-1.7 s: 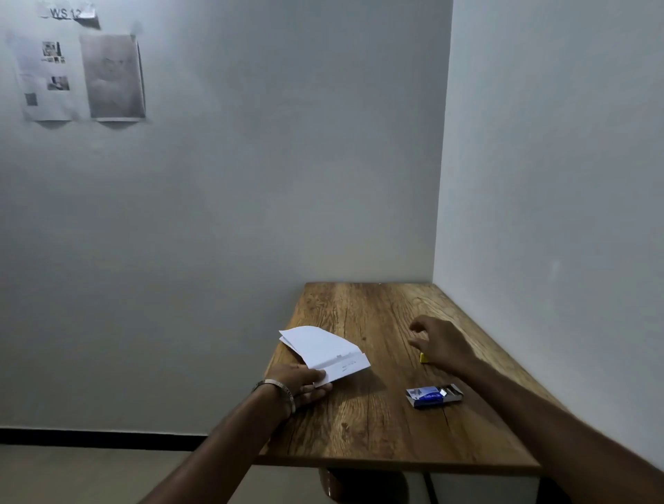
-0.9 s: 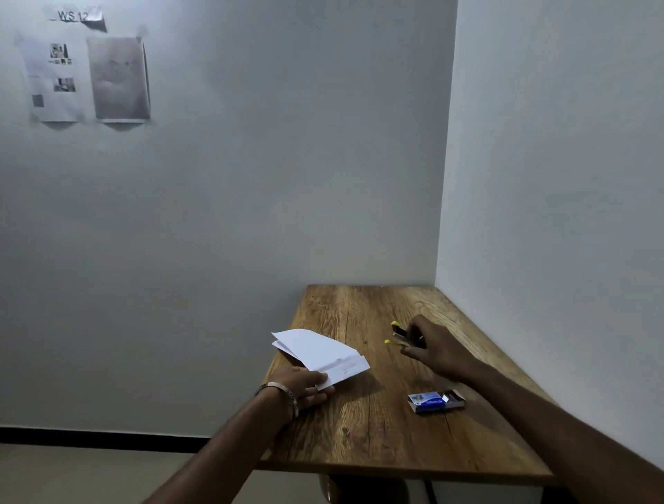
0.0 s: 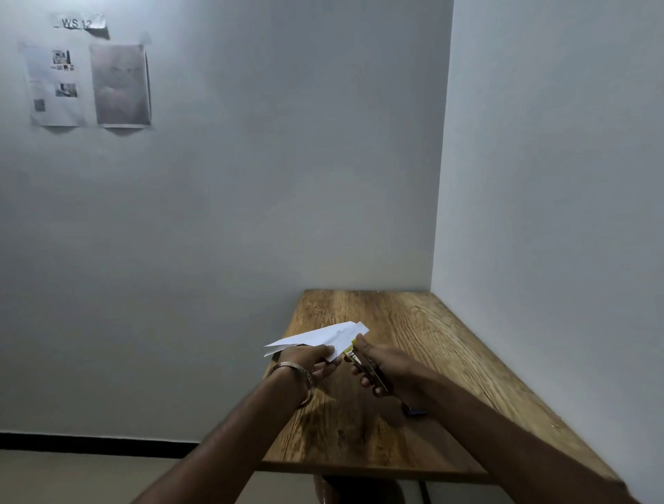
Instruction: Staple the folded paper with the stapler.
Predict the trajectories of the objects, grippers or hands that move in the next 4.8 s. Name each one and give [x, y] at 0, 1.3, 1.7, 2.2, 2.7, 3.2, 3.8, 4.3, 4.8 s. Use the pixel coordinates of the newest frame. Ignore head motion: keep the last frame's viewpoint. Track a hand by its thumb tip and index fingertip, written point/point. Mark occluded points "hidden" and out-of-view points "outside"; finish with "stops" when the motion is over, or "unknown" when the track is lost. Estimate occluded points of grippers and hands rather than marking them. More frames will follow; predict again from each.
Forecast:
folded white paper: [322, 339] [328, 343] [329, 344] [329, 350] [328, 352] [329, 352] [322, 352] [322, 361] [318, 359]
yellow and silver stapler: [366, 367] [365, 364] [376, 365] [421, 355] [422, 374] [432, 381] stops
left hand: [334, 355]/[324, 349] [340, 363]/[329, 357] [339, 364]/[329, 357] [333, 368]/[327, 364] [331, 371]/[326, 368] [331, 373]/[326, 371] [310, 368]/[301, 360] [305, 380]/[305, 378] [306, 384]/[306, 386]
right hand: [356, 333]/[346, 361] [349, 339]/[345, 356] [360, 337]/[356, 361] [413, 361]/[411, 357] [415, 387]/[414, 371] [412, 352]/[418, 349] [350, 369]/[348, 354] [337, 390]/[337, 382] [341, 390]/[341, 391]

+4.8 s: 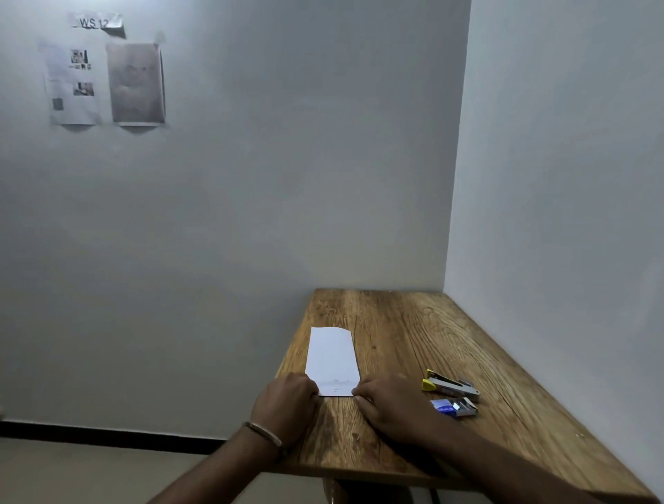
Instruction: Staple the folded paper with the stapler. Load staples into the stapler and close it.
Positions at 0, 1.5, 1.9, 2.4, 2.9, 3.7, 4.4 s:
folded white paper: [332, 360] [328, 302] stops
left hand: [319, 385]/[319, 387] [327, 327]/[317, 319] [327, 327]/[317, 312] [341, 348]/[328, 339] [364, 380]/[361, 370] [429, 425]/[412, 393] [442, 425]/[424, 394]
right hand: [355, 392]/[354, 392] [335, 327]/[341, 317] [335, 326]/[343, 310] [355, 342]/[363, 336] [379, 369]/[392, 385] [462, 385]/[451, 373] [469, 383]/[454, 367]

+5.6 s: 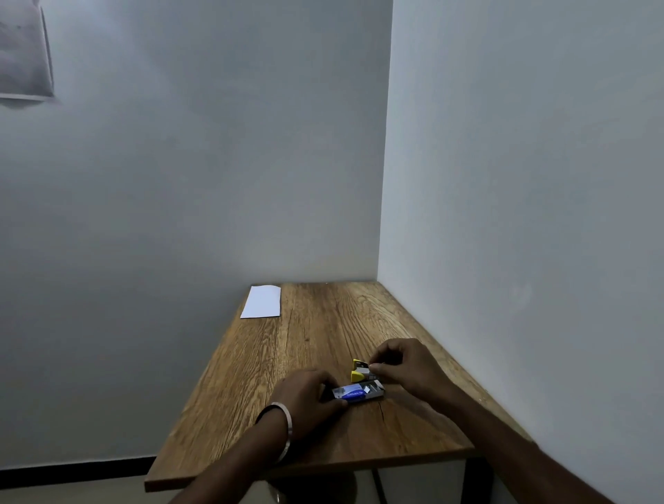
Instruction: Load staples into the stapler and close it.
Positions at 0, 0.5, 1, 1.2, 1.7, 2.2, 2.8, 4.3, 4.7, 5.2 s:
blue staple box: [357, 392] [326, 398] [322, 398] stops
left hand: [344, 397]/[338, 385] [313, 403]/[310, 390] stops
right hand: [371, 368]/[370, 362] [336, 384]/[338, 382] [336, 395]/[339, 391] [337, 396]/[336, 393] [339, 390]/[334, 381] [342, 396]/[336, 385] [336, 399]/[331, 384] [333, 401]/[329, 393] [331, 407]/[322, 363] [341, 398]/[332, 393]

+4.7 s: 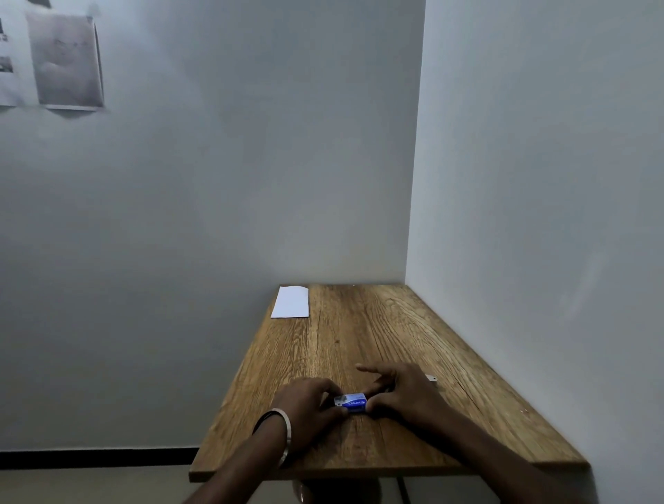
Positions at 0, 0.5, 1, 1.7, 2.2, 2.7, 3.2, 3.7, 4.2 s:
yellow and silver stapler: [425, 377] [425, 377] [425, 377] [396, 374] [362, 371] stops
blue staple box: [351, 402] [353, 402] [351, 403] [351, 403] [351, 403] [351, 403] [354, 404] [361, 361] [361, 367]
left hand: [346, 406]/[343, 391] [346, 407]/[343, 391] [344, 387]/[341, 369] [383, 377]/[380, 365] [349, 379]/[349, 360] [335, 387]/[335, 377] [347, 404]/[349, 390] [355, 359]/[355, 347] [350, 372]/[351, 347]
right hand: [366, 411]/[356, 366] [376, 402]/[367, 397] [418, 372]/[422, 358] [405, 381]/[401, 369] [373, 376]/[373, 364] [372, 395]/[371, 372] [367, 408]/[362, 393] [372, 365]/[368, 350] [373, 373]/[371, 353]

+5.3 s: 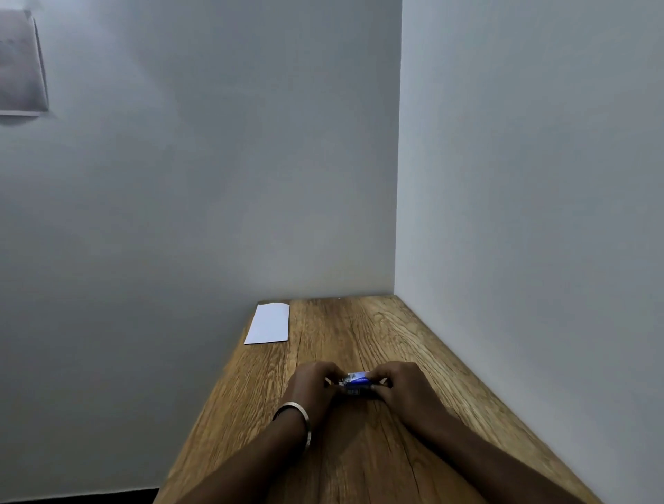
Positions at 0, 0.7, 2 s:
yellow and silver stapler: [356, 390] [363, 340] [359, 308]
blue staple box: [356, 379] [363, 336] [360, 304]
left hand: [340, 384]/[346, 372] [354, 338]/[356, 331] [352, 308]/[350, 293]
right hand: [372, 386]/[366, 374] [375, 337]/[370, 332] [367, 306]/[365, 294]

